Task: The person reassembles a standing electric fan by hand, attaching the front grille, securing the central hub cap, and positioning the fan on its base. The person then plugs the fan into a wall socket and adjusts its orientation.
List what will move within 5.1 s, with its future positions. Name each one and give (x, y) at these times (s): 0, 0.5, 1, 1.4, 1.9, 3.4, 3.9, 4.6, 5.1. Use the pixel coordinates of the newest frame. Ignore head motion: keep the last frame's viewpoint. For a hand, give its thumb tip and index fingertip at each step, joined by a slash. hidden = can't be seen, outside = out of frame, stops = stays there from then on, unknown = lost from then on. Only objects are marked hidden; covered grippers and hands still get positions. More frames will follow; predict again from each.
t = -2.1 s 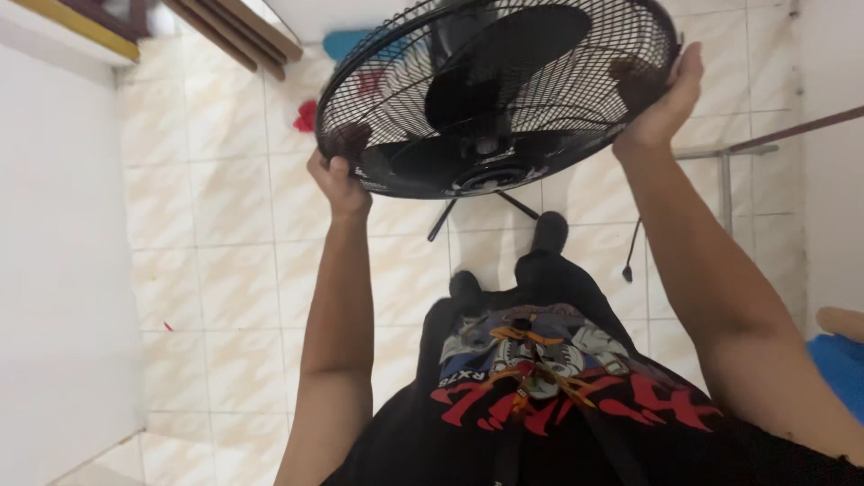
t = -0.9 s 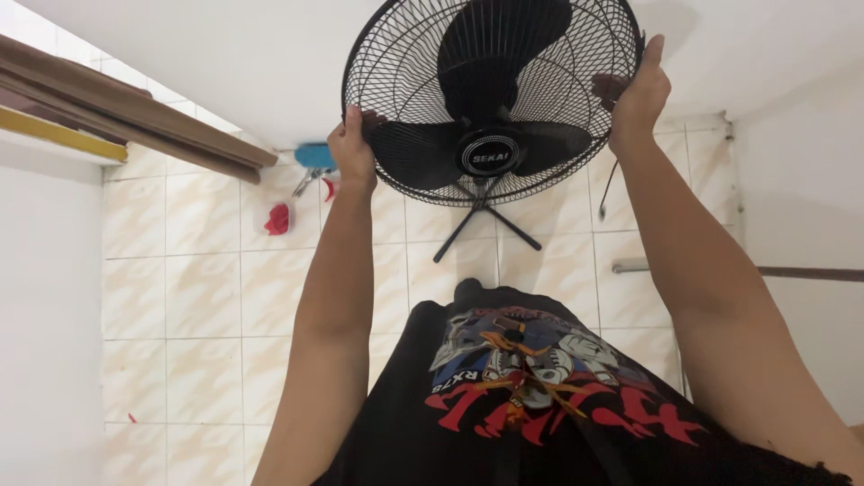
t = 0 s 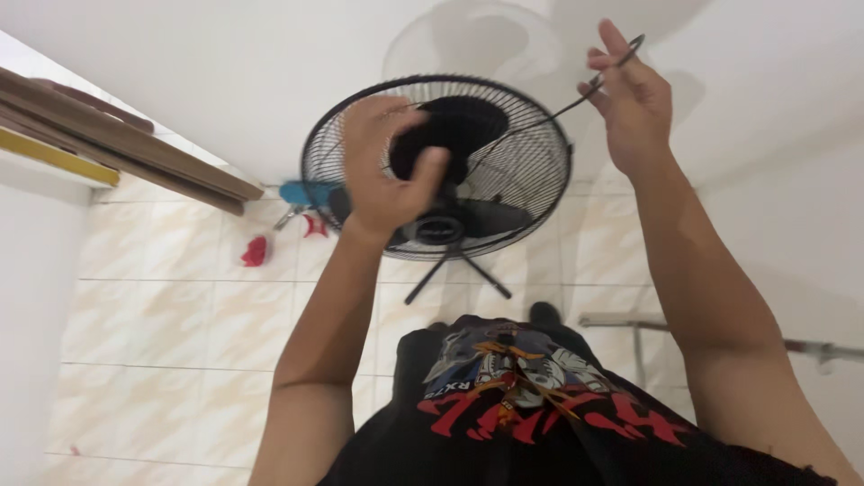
black power cord with plug: (583, 97) outside outside outside (671, 6) (653, 17) outside (611, 53) (611, 53)
left hand: (437, 151)/(414, 121) (634, 32)/(603, 68) (584, 23)/(551, 41) outside outside outside outside (438, 210)/(423, 207) (383, 281)/(374, 280)
right hand: (609, 78)/(593, 71) outside outside outside outside outside outside (548, 190)/(570, 89) (550, 187)/(545, 114)

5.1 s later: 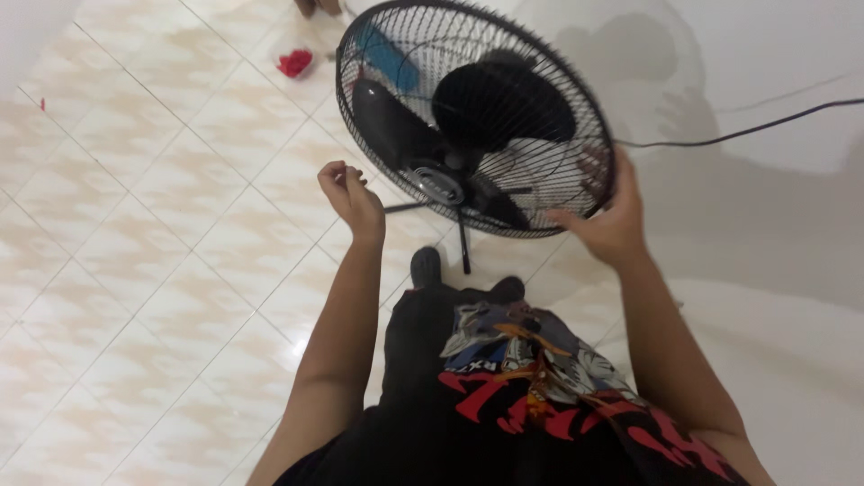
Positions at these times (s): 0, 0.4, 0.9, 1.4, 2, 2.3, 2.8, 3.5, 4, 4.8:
black standing fan: (473, 128) (494, 128) (488, 123) (477, 124) (476, 134) (466, 139) (466, 139) (474, 144) (475, 139) (480, 136)
left hand: (356, 172)/(350, 164) (448, 192)/(453, 190) (468, 164)/(467, 163) (423, 216)/(416, 201) (368, 248)/(358, 231) (379, 220)/(348, 183) (375, 139)/(331, 39) (386, 122)/(379, 27) (376, 125)/(373, 33) (358, 129)/(321, 68)
right hand: (548, 215)/(605, 148) (576, 222)/(614, 161) (563, 223)/(608, 166) (552, 218)/(601, 168) (560, 208)/(629, 151) (498, 238)/(557, 218) (553, 205)/(650, 200) (490, 215)/(589, 215) (472, 213)/(572, 220) (503, 231)/(586, 241)

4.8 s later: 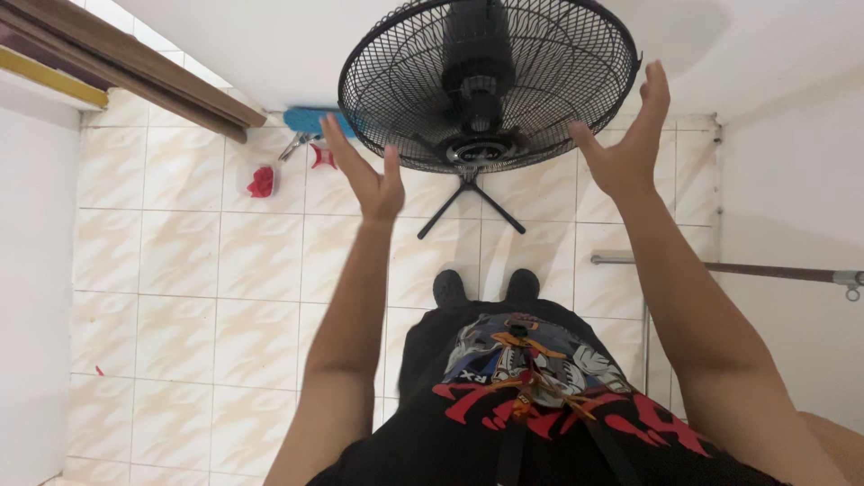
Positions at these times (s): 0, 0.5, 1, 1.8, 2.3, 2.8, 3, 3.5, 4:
left hand: (392, 146)/(331, 120) (468, 225)/(431, 198) (506, 276)/(480, 224) outside outside outside outside outside outside
right hand: (572, 126)/(655, 70) (583, 200)/(633, 158) (525, 291)/(564, 233) outside outside outside outside outside outside

